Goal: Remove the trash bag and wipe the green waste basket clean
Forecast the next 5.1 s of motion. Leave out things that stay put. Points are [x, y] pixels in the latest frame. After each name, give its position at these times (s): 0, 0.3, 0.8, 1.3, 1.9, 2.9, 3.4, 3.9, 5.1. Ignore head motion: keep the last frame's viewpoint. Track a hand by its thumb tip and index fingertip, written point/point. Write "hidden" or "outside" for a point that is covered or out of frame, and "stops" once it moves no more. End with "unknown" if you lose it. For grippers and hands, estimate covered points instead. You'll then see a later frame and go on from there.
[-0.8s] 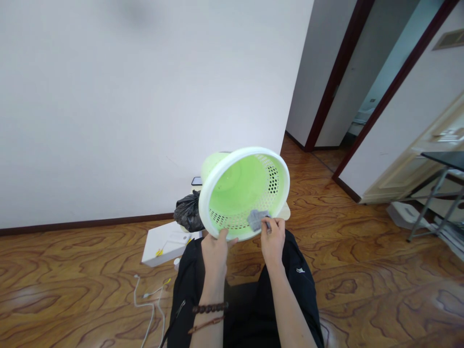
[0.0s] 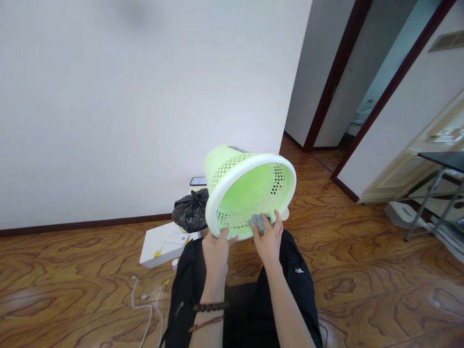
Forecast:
green plastic waste basket: [246, 188] [244, 190] [242, 189] [240, 190] [234, 191] [236, 189] [245, 186] [247, 184] [243, 195]
gray cleaning cloth: [259, 221] [260, 222] [264, 222] [261, 222] [252, 227] [265, 222] [267, 225] [260, 226] [276, 224]
left hand: [230, 227]/[227, 225] [229, 226]/[226, 224] [228, 227]/[224, 223] [227, 228]/[223, 226] [224, 228]/[220, 225] [227, 227]/[223, 224] [230, 226]/[227, 224] [230, 227]/[228, 224] [236, 240]/[232, 230]
right hand: [257, 225]/[262, 215] [258, 223]/[260, 220] [260, 223]/[264, 220] [263, 226]/[264, 218] [256, 231]/[254, 218] [263, 221]/[275, 217] [265, 221]/[271, 219] [256, 222]/[257, 223] [271, 220]/[268, 225]

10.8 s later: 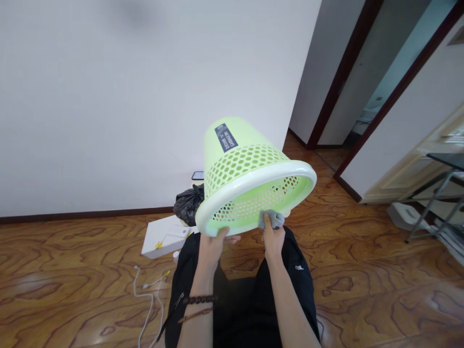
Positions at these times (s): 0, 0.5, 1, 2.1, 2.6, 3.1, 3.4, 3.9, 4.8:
gray cleaning cloth: hidden hidden [267, 220] [249, 224] [250, 223] [264, 222] [274, 218] [271, 219] [266, 219]

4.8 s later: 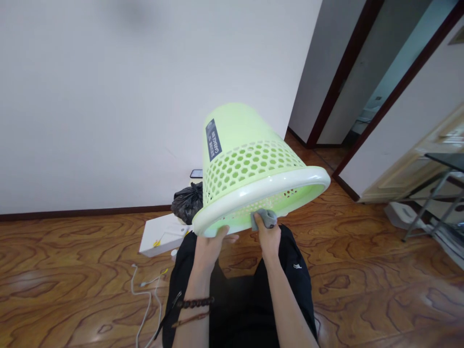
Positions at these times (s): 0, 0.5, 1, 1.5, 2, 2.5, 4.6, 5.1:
green plastic waste basket: [252, 168] [251, 170] [251, 170] [250, 173] [255, 170] [255, 170] [246, 171] [245, 176]
gray cleaning cloth: [265, 218] [255, 221] [253, 222] [263, 222] [265, 221] [269, 219] hidden [257, 221]
right hand: [257, 217]/[262, 215] [250, 217]/[254, 216] [248, 220]/[254, 217] [256, 218]/[260, 219] [256, 217]/[255, 228] [259, 217]/[261, 220] unknown

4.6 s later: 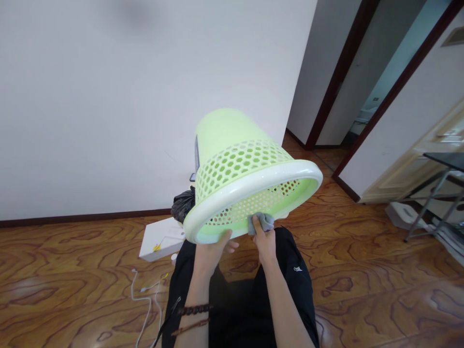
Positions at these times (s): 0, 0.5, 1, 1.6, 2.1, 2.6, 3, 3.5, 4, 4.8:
gray cleaning cloth: hidden [257, 223] [265, 221] [271, 221] [266, 224] [251, 225] [259, 224] [251, 226] [256, 225] [264, 224]

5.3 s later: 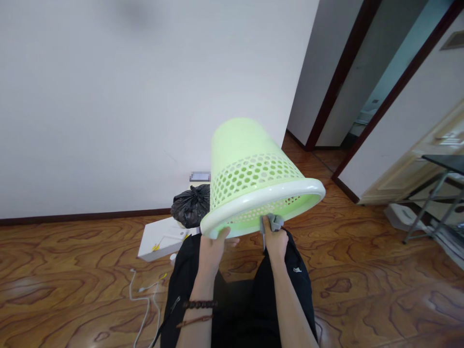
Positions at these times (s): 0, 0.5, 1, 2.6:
gray cleaning cloth: [273, 222] [266, 225] [256, 227] hidden
right hand: [263, 219]/[265, 232] [256, 221]/[260, 230] [251, 221]/[251, 231] unknown

